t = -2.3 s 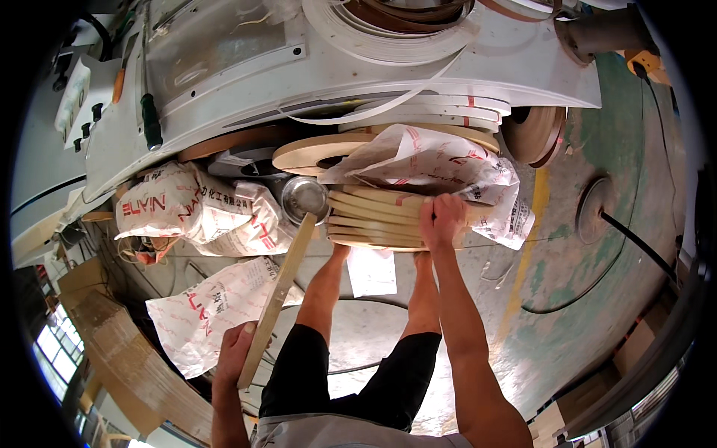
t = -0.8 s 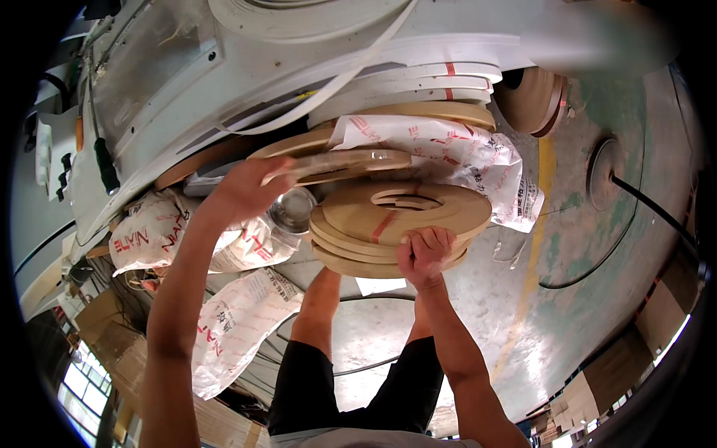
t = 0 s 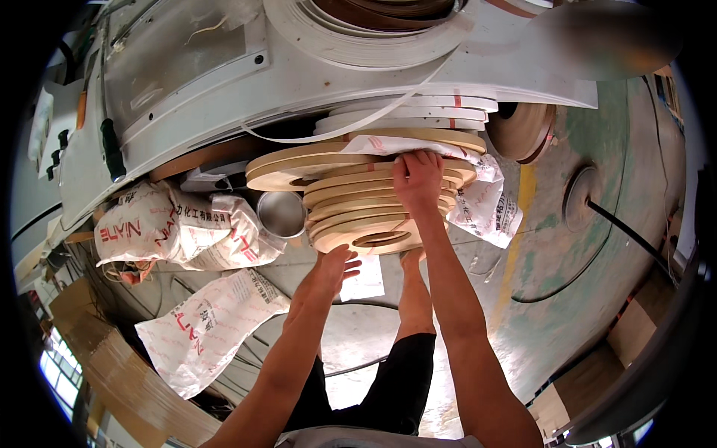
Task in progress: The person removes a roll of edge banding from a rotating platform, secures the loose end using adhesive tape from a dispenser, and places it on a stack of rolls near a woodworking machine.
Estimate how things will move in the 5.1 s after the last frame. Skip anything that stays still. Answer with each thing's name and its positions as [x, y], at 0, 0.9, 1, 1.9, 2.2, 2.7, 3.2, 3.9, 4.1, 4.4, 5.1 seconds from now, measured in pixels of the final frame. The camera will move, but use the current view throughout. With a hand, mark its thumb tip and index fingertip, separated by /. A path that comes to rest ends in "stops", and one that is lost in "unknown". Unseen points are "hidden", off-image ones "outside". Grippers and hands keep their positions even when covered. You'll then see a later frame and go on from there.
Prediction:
blue work glove: hidden [695, 283] [695, 283] [695, 283] [695, 283] [686, 244] hidden [678, 300] [689, 275] [693, 249] hidden
blue work glove: hidden hidden hidden [691, 303] [691, 303] [680, 263] hidden [683, 307] hidden hidden hidden
left hand: [346, 251]/[346, 248] [289, 321]/[279, 306] [284, 333]/[268, 312] [641, 396]/[642, 387] unknown
right hand: [402, 159]/[403, 160] [433, 375]/[435, 369] [420, 385]/[420, 380] outside unknown

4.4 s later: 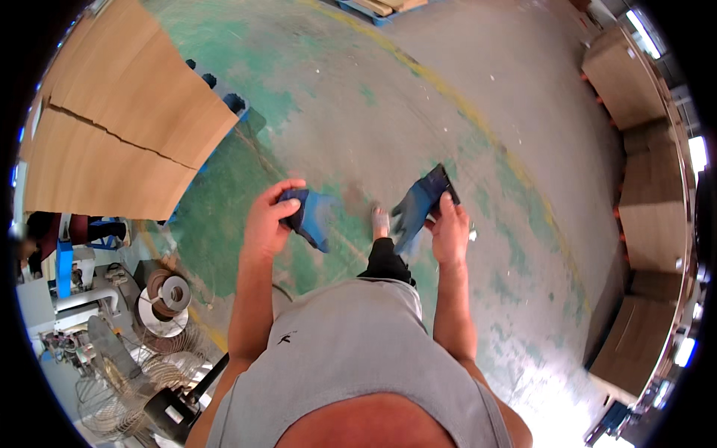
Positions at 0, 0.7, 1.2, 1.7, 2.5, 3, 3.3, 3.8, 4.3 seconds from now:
blue work glove: [421, 204] [298, 26] outside outside outside outside [154, 3] [127, 29] [96, 61]
blue work glove: [307, 216] [289, 27] outside outside outside outside outside [121, 27] [92, 59]
left hand: [296, 204]/[302, 182] [290, 29]/[284, 25] outside outside outside outside [152, 4]/[152, 4] [126, 31]/[126, 32] [95, 66]/[97, 67]
right hand: [447, 192]/[434, 193] [303, 33]/[297, 28] outside outside outside outside outside/[152, 2] [125, 27]/[123, 29] [94, 62]/[94, 62]

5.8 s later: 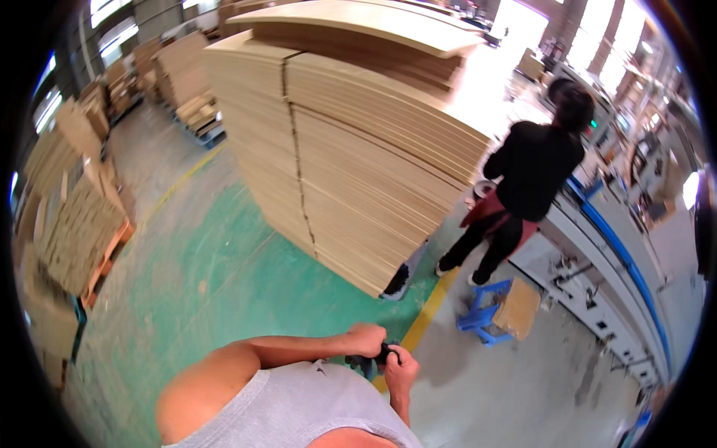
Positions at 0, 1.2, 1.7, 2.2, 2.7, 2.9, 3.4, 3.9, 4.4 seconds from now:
blue work glove: [363, 363] [391, 321] [482, 346] [560, 344] [579, 331] [585, 328] [596, 321] [594, 290] [582, 271]
blue work glove: [385, 355] [408, 310] [483, 348] [559, 356] [585, 321] [587, 316] [596, 307] [593, 279] [583, 263]
left hand: [376, 349]/[375, 346] [391, 308]/[394, 302] [490, 338]/[494, 338] [567, 334]/[567, 334] [586, 319]/[583, 319] [591, 314]/[587, 315] [596, 306]/[592, 308] [595, 280]/[589, 280] [584, 272]/[579, 275]
right hand: [394, 353]/[390, 348] [418, 303]/[415, 291] [480, 351]/[476, 339] [558, 365]/[555, 362] [587, 330]/[581, 328] [590, 323]/[586, 317] [599, 308]/[596, 306] [597, 281]/[593, 277] [590, 263]/[587, 262]

